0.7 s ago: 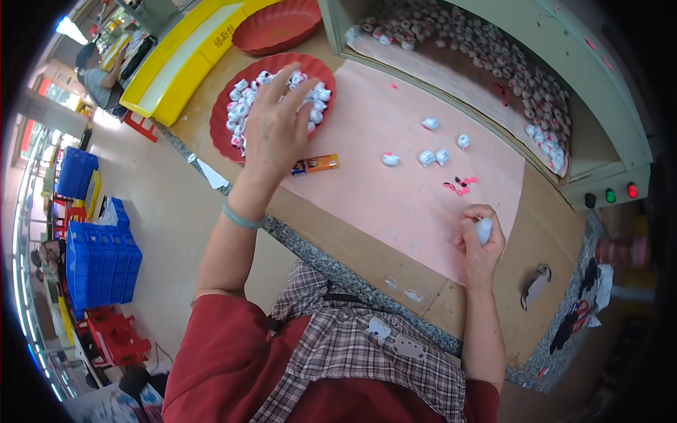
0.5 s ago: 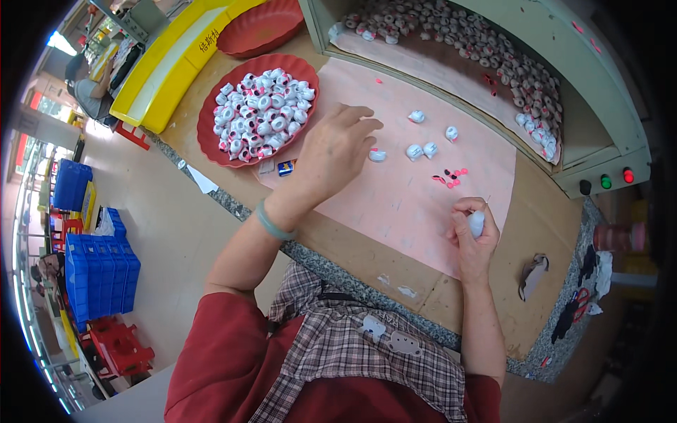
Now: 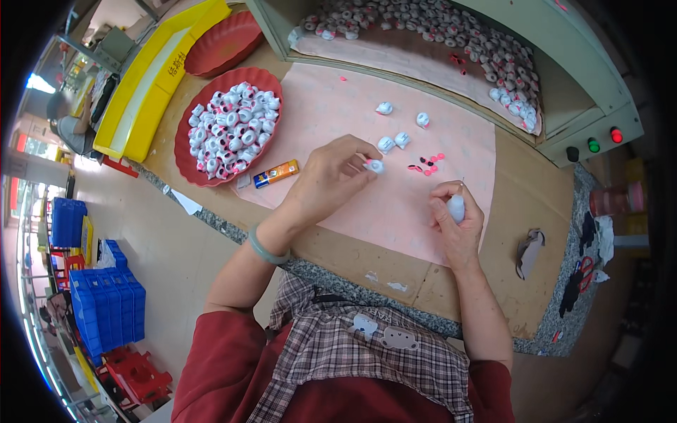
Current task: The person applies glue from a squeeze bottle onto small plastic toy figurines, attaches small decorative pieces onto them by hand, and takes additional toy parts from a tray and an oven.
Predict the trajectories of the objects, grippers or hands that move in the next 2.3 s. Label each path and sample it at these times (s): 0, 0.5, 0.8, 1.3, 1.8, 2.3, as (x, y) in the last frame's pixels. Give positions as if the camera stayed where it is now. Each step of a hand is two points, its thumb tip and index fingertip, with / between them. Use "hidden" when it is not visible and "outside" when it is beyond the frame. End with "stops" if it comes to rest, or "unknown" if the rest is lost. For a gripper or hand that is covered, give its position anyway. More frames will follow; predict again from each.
small white glue squeeze bottle: (456, 207) (458, 199) (456, 189) (449, 181) (440, 180) (448, 186)
white and pink toy figurine: (374, 166) (429, 181) (423, 184) (412, 181) (408, 180) (406, 177)
left hand: (371, 177)/(374, 163) (422, 188)/(430, 169) (417, 190)/(425, 172) (404, 182)/(413, 162) (395, 178)/(412, 159) (394, 176)/(407, 158)
right hand: (431, 200)/(436, 197) (437, 193)/(444, 179) (437, 185)/(447, 167) (440, 182)/(451, 167) (434, 183)/(439, 167) (431, 184)/(442, 170)

